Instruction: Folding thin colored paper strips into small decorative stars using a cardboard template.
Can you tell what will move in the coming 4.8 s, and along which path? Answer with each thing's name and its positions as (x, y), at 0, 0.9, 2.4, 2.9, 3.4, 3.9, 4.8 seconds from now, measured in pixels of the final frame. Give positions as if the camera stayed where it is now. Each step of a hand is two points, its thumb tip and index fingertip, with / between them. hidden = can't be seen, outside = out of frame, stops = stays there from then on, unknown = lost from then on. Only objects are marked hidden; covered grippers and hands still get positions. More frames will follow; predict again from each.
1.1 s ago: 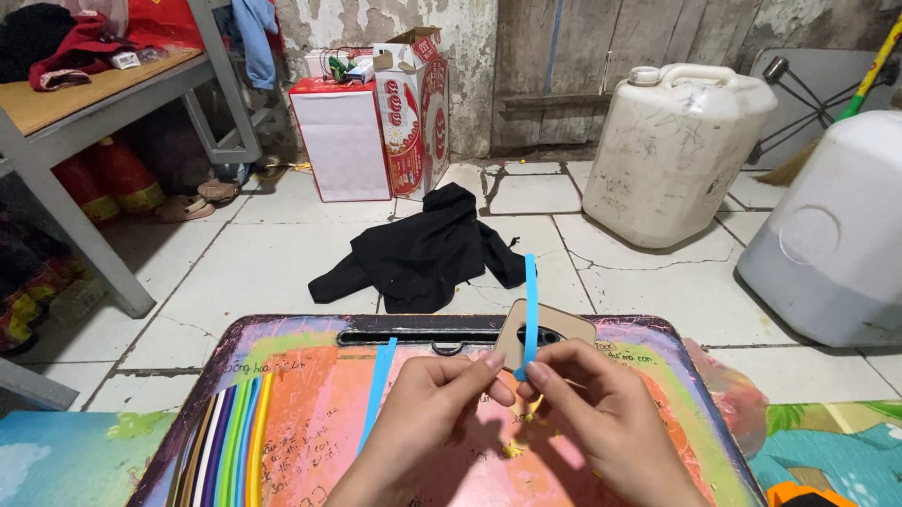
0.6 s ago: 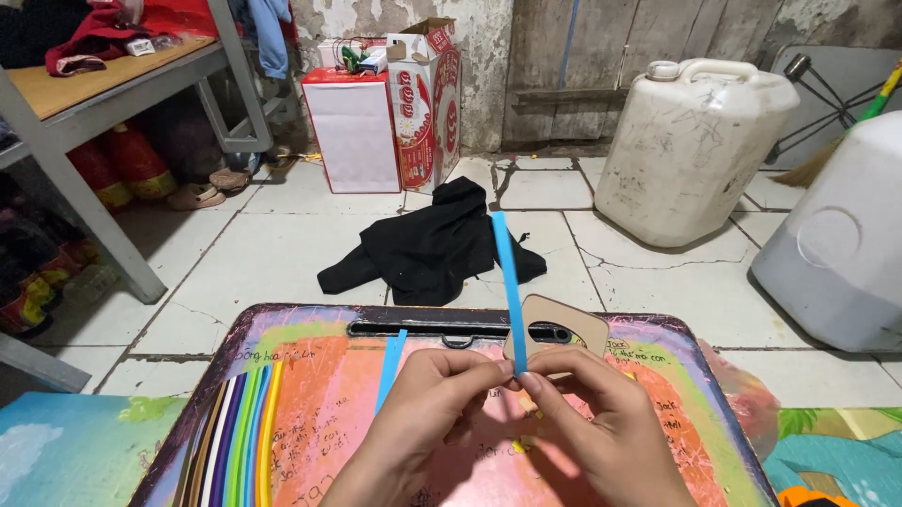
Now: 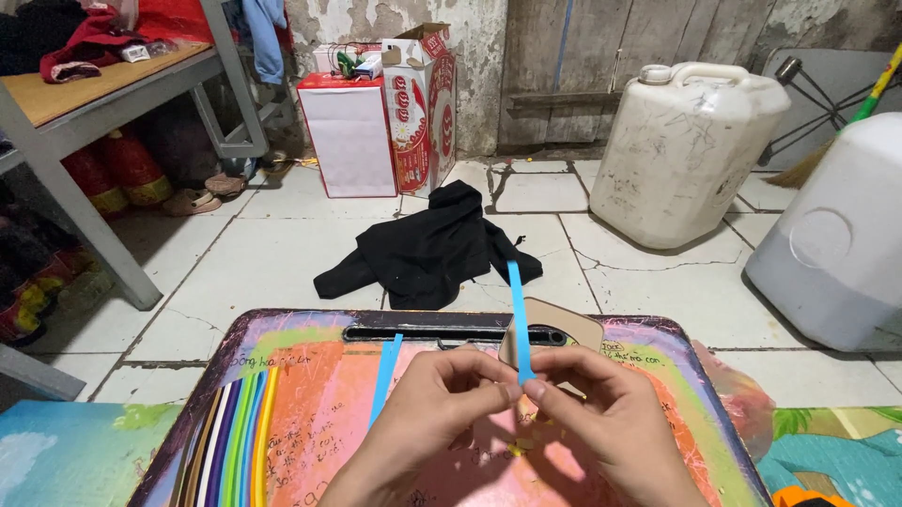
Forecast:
light blue paper strip: (520, 321) (561, 323) (548, 439) (595, 392) (571, 319) (543, 335) (531, 336)
left hand: (509, 395)/(515, 395) (528, 402)/(521, 410) (502, 377)/(507, 398) (510, 381)/(514, 401) (521, 391)/(523, 404) (526, 397)/(525, 405) (503, 372)/(500, 402)
right hand: (536, 394)/(528, 367) (545, 386)/(534, 390) (541, 423)/(525, 392) (527, 411)/(531, 388) (545, 396)/(544, 396) (552, 385)/(538, 380) (528, 401)/(523, 388)

